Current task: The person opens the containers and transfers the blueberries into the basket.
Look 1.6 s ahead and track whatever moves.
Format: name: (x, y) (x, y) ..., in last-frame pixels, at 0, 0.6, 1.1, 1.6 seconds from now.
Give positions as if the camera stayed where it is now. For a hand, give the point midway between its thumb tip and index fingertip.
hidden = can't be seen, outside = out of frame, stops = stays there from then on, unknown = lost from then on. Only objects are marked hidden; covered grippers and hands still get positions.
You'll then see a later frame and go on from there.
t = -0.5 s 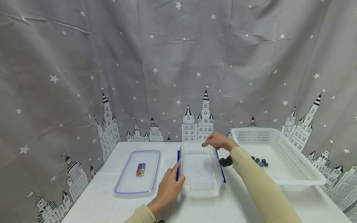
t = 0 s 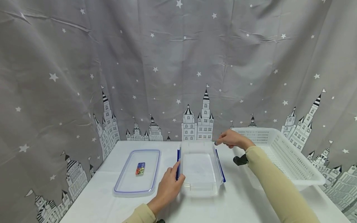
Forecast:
blueberry: (216, 143) (233, 143) (246, 148) (255, 161)
right hand: (212, 145) (228, 145) (239, 149) (250, 160)

